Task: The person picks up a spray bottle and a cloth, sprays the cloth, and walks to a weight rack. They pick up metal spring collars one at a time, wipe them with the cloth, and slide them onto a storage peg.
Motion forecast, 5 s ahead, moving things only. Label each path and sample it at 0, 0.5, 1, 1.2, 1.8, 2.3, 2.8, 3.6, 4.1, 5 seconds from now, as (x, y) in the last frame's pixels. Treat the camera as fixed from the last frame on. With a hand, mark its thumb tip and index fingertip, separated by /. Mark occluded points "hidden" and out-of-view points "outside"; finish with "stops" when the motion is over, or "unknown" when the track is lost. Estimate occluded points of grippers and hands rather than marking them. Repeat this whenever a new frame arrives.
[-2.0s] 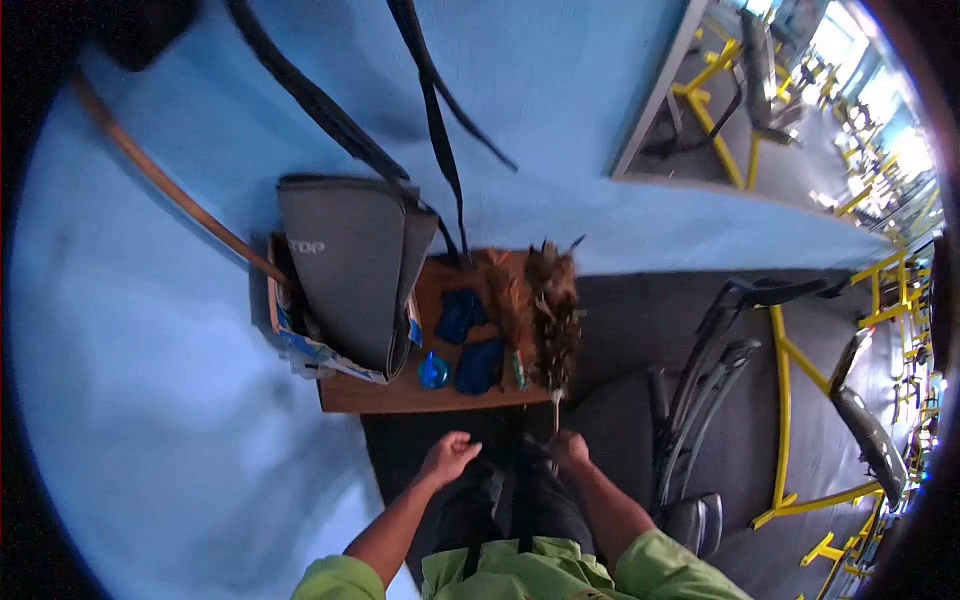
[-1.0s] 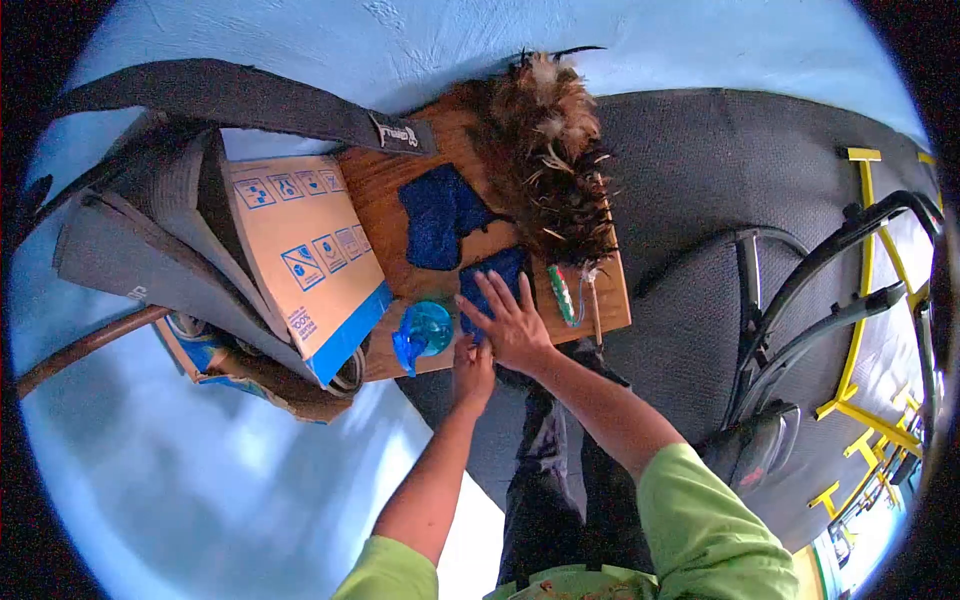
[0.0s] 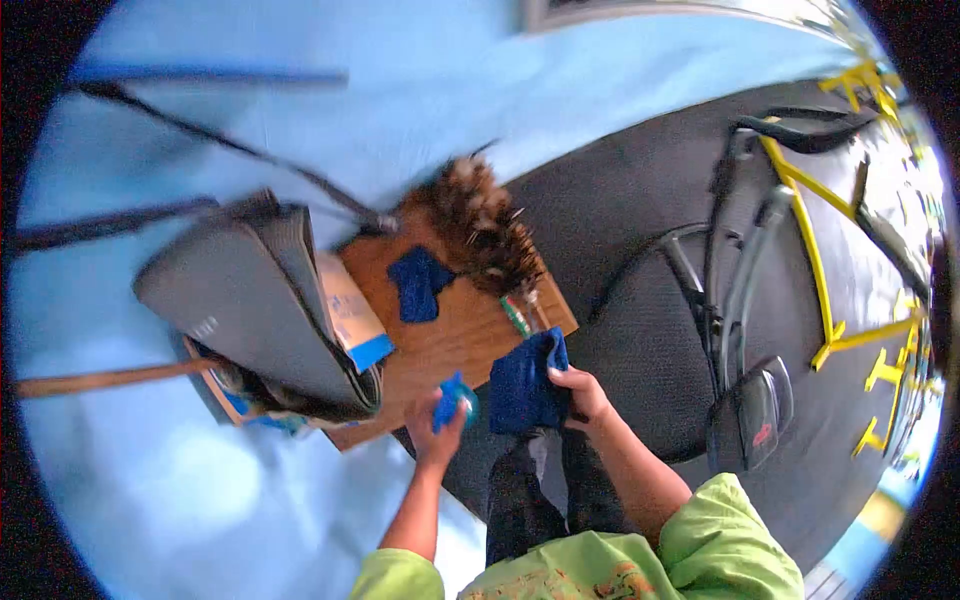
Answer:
blue and grey cleaning cloth: (528, 381) (802, 591) hidden hidden hidden hidden hidden hidden hidden hidden
left hand: (463, 413)/(444, 401) (682, 599)/(705, 569) outside outside outside (831, 568)/(833, 567) (877, 509)/(880, 503) unknown
right hand: (550, 370)/(536, 368) (753, 517)/(748, 508) outside outside outside (820, 539)/(821, 534) (864, 496)/(862, 495) (908, 417)/(906, 411) (927, 356)/(927, 351) unknown

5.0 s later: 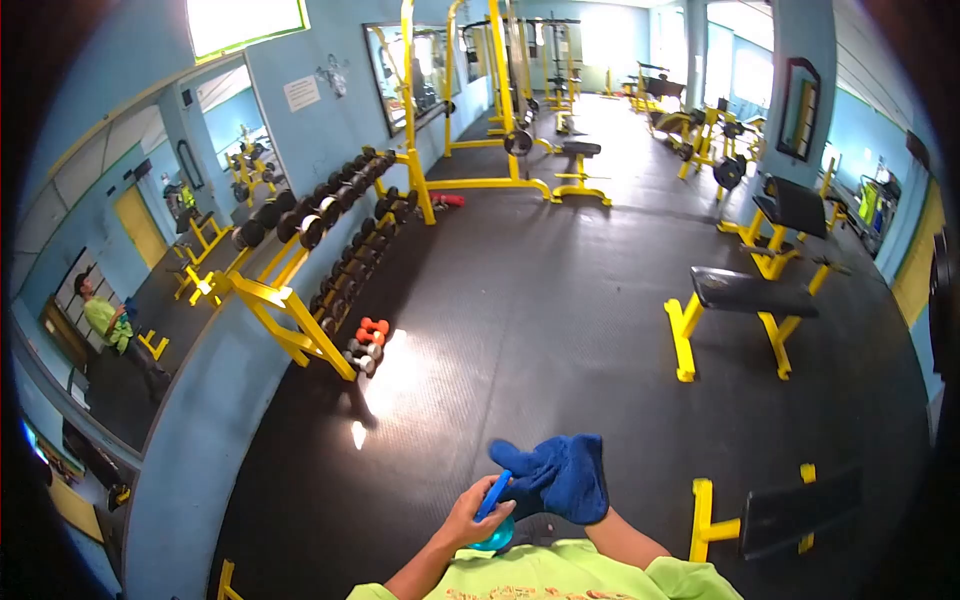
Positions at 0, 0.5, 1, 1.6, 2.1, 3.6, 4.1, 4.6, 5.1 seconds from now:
blue spray bottle: (492, 520) (466, 346) (473, 258) (470, 191) (457, 169) (446, 211) stops
blue and grey cleaning cloth: (561, 475) (485, 299) (489, 214) (481, 166) (482, 140) (460, 195) (460, 193) (463, 196) (457, 183)
left hand: (514, 508)/(506, 483) (474, 318)/(455, 302) (481, 235)/(485, 217) (478, 171)/(480, 163) (459, 154)/(457, 150) (446, 201)/(443, 201) (448, 204)/(443, 206) (445, 205)/(441, 207) (432, 192)/(433, 194)
right hand: (539, 461)/(542, 462) (471, 289)/(462, 288) (486, 205)/(479, 209) (480, 157)/(477, 167) (485, 134)/(482, 139) (459, 194)/(458, 197) (459, 193)/(457, 195) (464, 196)/(461, 197) (458, 183)/(456, 184)

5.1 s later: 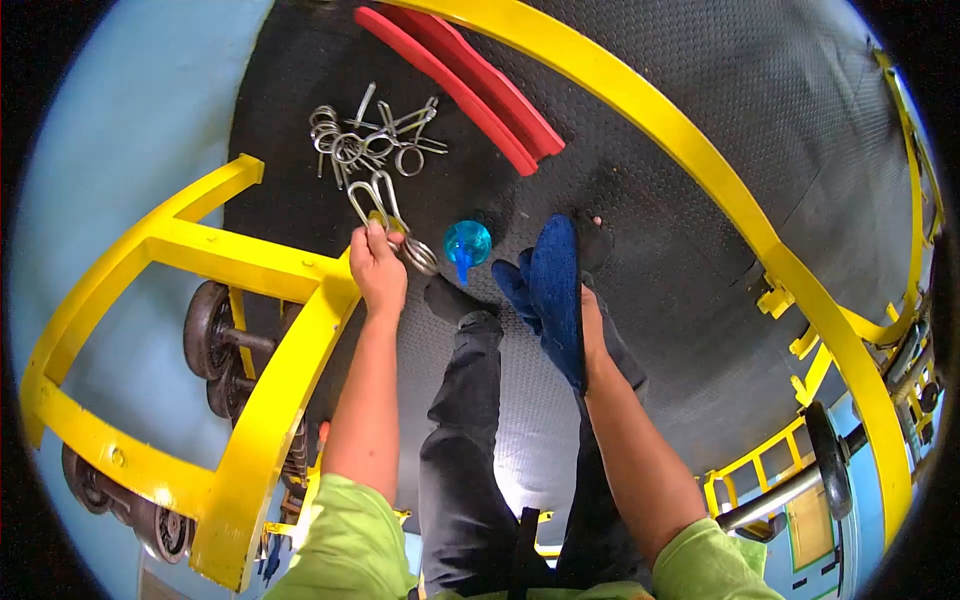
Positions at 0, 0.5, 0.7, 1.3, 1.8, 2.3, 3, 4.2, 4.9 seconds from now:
blue and grey cleaning cloth: (552, 295) outside hidden hidden hidden hidden hidden hidden hidden
metal spring collar: (390, 222) outside hidden hidden hidden hidden hidden hidden hidden
left hand: (375, 225)/(386, 234) outside unknown
right hand: (555, 287)/(540, 277) outside unknown

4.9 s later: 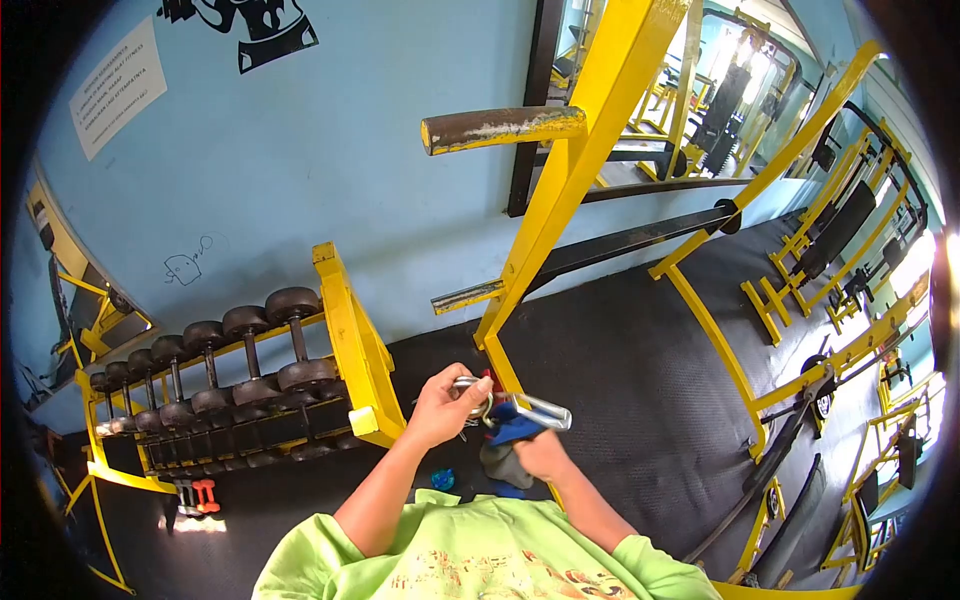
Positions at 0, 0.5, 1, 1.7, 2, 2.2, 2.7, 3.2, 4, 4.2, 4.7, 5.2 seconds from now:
blue and grey cleaning cloth: (513, 439) (594, 411) (487, 456) (532, 475) (502, 402) (505, 439) (539, 423) (460, 455) (498, 447) (533, 457) (449, 470) (410, 355)
metal spring collar: (510, 406) (469, 409) (487, 428) (442, 382) (470, 365) (468, 389) (471, 407) (474, 399) (469, 410) (459, 393) (388, 385) (361, 281)
left hand: (482, 377)/(480, 389) (469, 359)/(455, 373) (468, 367)/(448, 388) (409, 325)/(398, 355) (489, 349)/(464, 367) (459, 351)/(446, 372) (433, 341)/(430, 362) (440, 353)/(438, 373) (459, 396)/(466, 408) (430, 363)/(433, 381) (416, 329)/(377, 338) (328, 200)/(330, 208)
right hand: (511, 432)/(500, 418) (574, 432)/(563, 408) (499, 426)/(491, 416) (527, 469)/(522, 477) (507, 423)/(509, 401) (514, 440)/(522, 426) (525, 427)/(546, 405) (484, 443)/(470, 422) (491, 467)/(494, 448) (547, 476)/(559, 438) (439, 455)/(419, 427) (385, 305)/(409, 292)

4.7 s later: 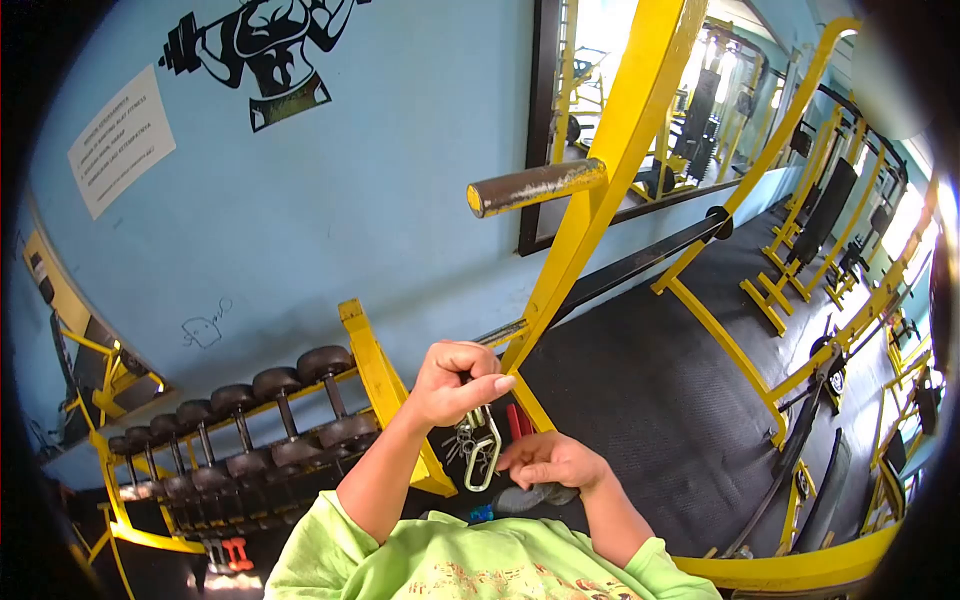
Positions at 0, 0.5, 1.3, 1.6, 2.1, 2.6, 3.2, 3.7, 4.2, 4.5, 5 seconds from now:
blue and grey cleaning cloth: (534, 496) (485, 402) (486, 360) (486, 347) (512, 329) (568, 312) (594, 307) (562, 436) (522, 530) (516, 526) (502, 527)
metal spring collar: (480, 432) (430, 340) (437, 284) (486, 239) (495, 223) (572, 196) (591, 200) (582, 206) stops
left hand: (506, 380)/(468, 392) (415, 273)/(406, 278) (408, 232)/(405, 191) (465, 269)/(423, 207) (492, 246)/(469, 217) (567, 232)/(547, 203) (589, 256)/(580, 216) (533, 436)/(549, 411) (517, 505)/(509, 494) (496, 491)/(488, 484) (484, 470)/(482, 472)
right hand: (525, 485)/(499, 465) (455, 360)/(474, 346) (451, 341)/(462, 315) (477, 304)/(495, 283) (489, 284)/(509, 268) (552, 258)/(568, 247) (589, 252)/(596, 232) (580, 396)/(583, 385) (525, 525)/(515, 527) (512, 526)/(510, 530) (498, 529)/(498, 528)

